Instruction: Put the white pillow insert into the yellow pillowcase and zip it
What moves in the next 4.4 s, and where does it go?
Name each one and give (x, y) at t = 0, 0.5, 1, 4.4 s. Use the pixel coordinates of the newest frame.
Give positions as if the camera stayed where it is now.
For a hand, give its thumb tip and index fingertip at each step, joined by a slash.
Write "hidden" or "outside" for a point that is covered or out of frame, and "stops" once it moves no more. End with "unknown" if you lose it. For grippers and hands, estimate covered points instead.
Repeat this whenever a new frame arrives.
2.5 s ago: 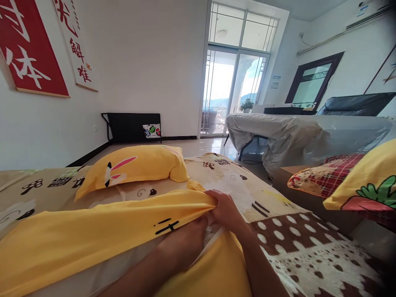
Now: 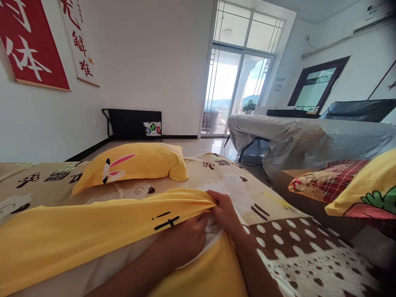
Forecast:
left hand: (202, 230)/(208, 219) (203, 231)/(214, 214) (202, 227)/(209, 217) unknown
right hand: (210, 208)/(203, 206) (210, 208)/(203, 206) (209, 208)/(200, 203) (201, 216)/(198, 215)

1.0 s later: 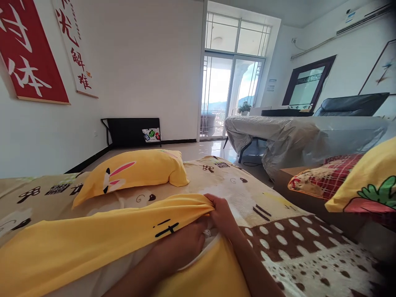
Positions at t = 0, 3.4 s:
right hand: (209, 211)/(200, 207) (202, 219)/(198, 219)

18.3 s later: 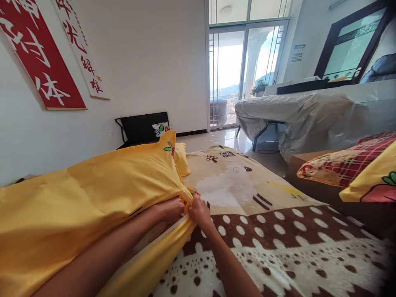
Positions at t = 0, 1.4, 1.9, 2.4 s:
white pillow insert: (141, 245) (149, 247) (146, 250) hidden
right hand: (193, 207)/(190, 203) (191, 202)/(189, 201) stops

